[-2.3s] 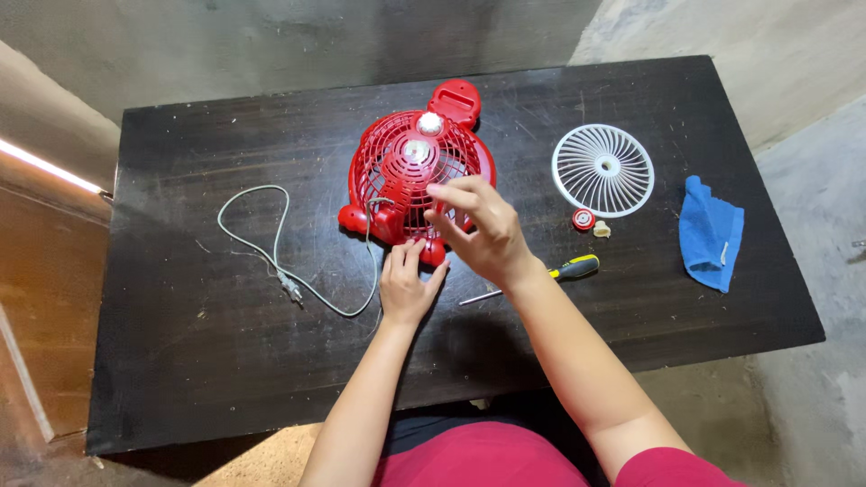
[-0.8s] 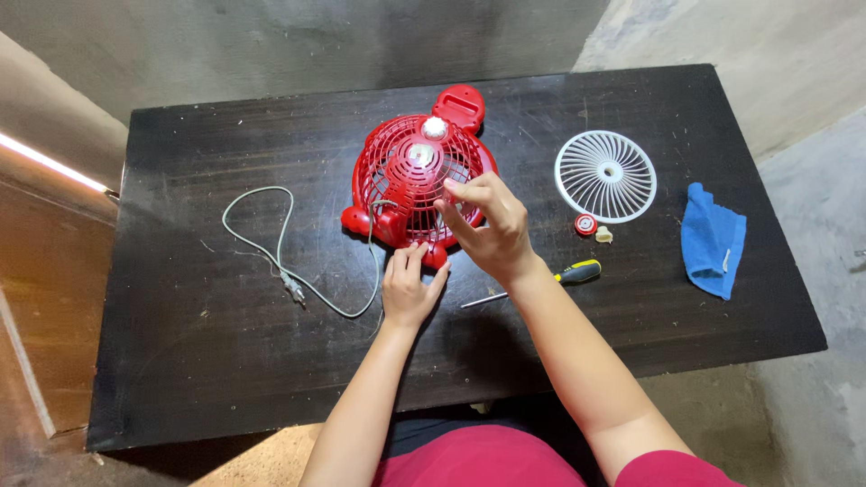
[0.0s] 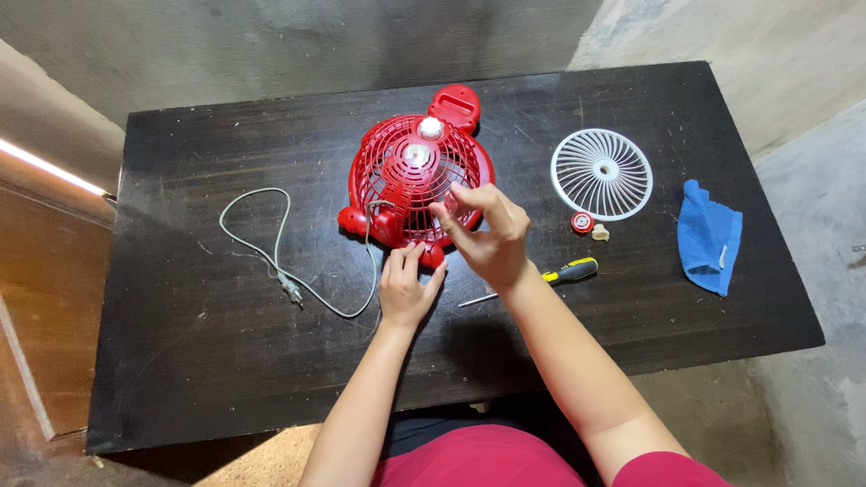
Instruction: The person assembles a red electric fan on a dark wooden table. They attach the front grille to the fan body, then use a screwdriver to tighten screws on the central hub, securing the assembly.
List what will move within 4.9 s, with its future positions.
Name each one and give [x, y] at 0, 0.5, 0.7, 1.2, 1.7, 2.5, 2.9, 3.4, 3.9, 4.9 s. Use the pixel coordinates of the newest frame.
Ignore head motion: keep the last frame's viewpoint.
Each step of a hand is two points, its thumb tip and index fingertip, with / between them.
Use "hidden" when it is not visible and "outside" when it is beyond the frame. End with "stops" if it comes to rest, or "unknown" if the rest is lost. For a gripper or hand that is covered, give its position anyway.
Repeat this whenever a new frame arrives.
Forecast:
left hand: [444, 264]/[421, 244] [443, 264]/[419, 243] [444, 264]/[421, 243] [443, 268]/[409, 251] [447, 265]/[366, 226] stops
right hand: [435, 206]/[454, 189] [451, 210]/[437, 186] [439, 206]/[438, 179] [445, 202]/[448, 178] [445, 207]/[445, 173] [438, 204]/[455, 180] [445, 207]/[466, 187] [442, 215]/[455, 185] [433, 213]/[459, 190] [433, 201]/[458, 181]

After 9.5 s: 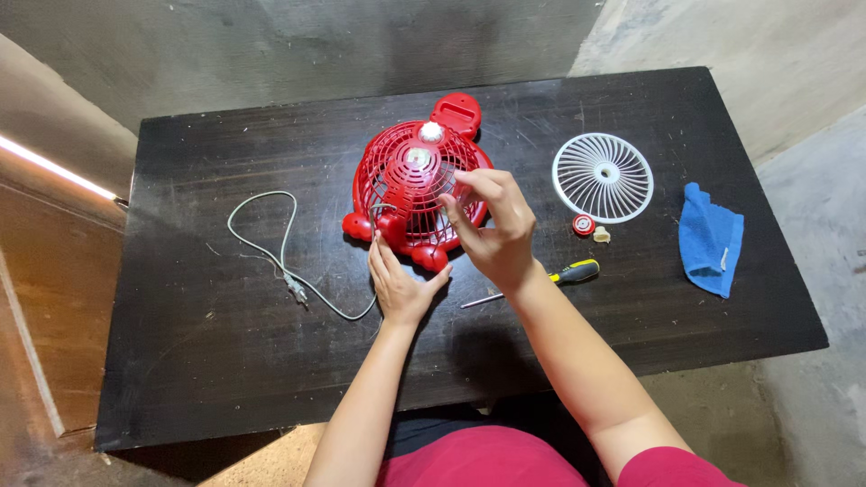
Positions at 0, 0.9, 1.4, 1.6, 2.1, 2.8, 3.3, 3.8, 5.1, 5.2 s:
red-handled screwdriver: [460, 193] [448, 208] [447, 200] [451, 203] [448, 194] [451, 194] [447, 204] [461, 189] [519, 225] [519, 227]
left hand: [450, 269]/[375, 232] [452, 268]/[376, 232] [451, 268]/[377, 233] [451, 269]/[377, 232] [452, 270]/[377, 234] [449, 271]/[375, 234] [449, 269]/[376, 233] [447, 267]/[372, 232] [483, 249]/[480, 228] [478, 249]/[475, 233]
right hand: [444, 197]/[460, 175] [431, 214]/[447, 187] [432, 205]/[456, 183] [437, 206]/[456, 187] [440, 201]/[452, 177] [446, 208]/[456, 180] [443, 215]/[446, 184] [465, 200]/[481, 172] [483, 165]/[496, 153] [482, 171]/[495, 157]

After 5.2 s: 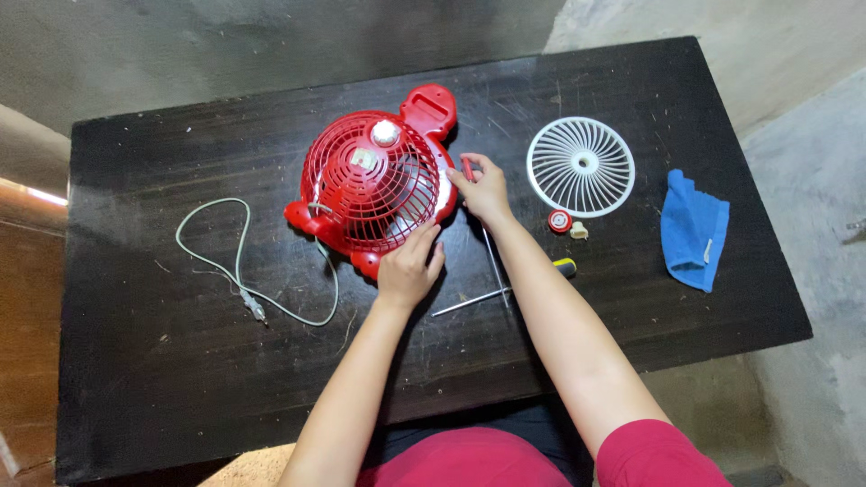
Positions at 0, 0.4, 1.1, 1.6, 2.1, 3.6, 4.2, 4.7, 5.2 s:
red electric fan: [377, 181] [366, 174] [373, 183] [382, 188] [412, 190] stops
red-handled screwdriver: [482, 219] [484, 228] [453, 210] [451, 231] [458, 257] [438, 235] [435, 230] [435, 227] [426, 214]
left hand: [440, 245]/[436, 228] [405, 244]/[399, 239] [407, 252]/[412, 259] [392, 264]/[392, 279] [387, 261]/[380, 266] [403, 264]/[398, 251] [406, 265]/[397, 251] [408, 264]/[399, 252] [409, 265]/[391, 249]
right hand: [439, 162]/[453, 145] [484, 153]/[490, 142] [445, 178]/[450, 184] [444, 204]/[455, 215] [461, 234]/[473, 244] [441, 234]/[463, 202] [432, 235]/[449, 207] [434, 230]/[439, 204] [426, 218]/[441, 192]

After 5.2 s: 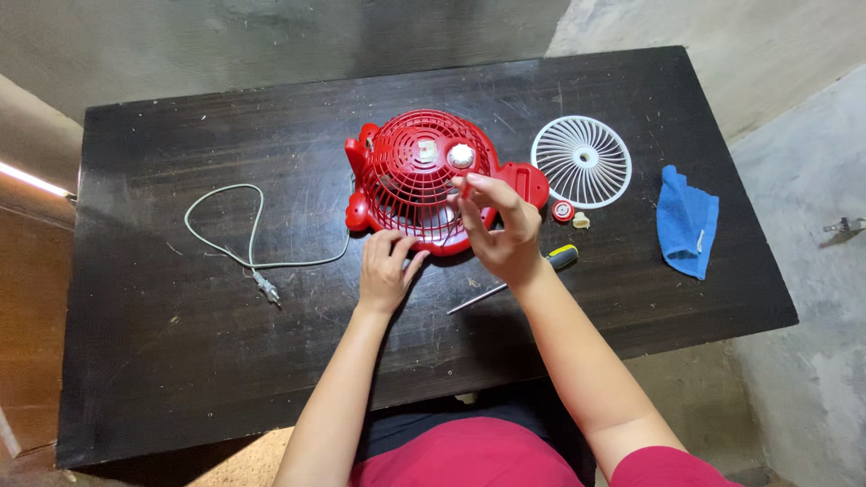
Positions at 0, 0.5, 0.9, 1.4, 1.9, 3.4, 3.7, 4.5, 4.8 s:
left hand: [426, 254]/[410, 237] [427, 253]/[362, 206] stops
right hand: [459, 200]/[479, 174] [463, 184]/[468, 162] [454, 186]/[464, 161] [453, 190]/[467, 165] [458, 192]/[462, 168] [454, 194]/[478, 172] [463, 185]/[473, 162] [455, 186]/[470, 168] [458, 187]/[481, 168]

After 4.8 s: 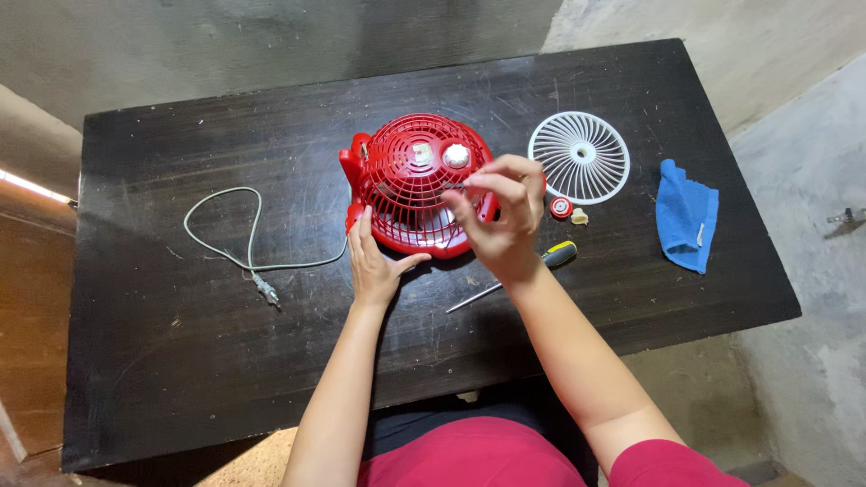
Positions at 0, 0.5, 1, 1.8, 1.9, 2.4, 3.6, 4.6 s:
red-handled screwdriver: [470, 196] [475, 178] [469, 182] [472, 174] [472, 182] [477, 194] [487, 187] [479, 194]
right hand: [450, 191]/[473, 172] [471, 178]/[487, 152] [473, 185]/[474, 163] [470, 179]/[482, 157] [464, 186]/[483, 163] [454, 194]/[481, 174] [470, 190]/[493, 165] [465, 196]/[484, 174]

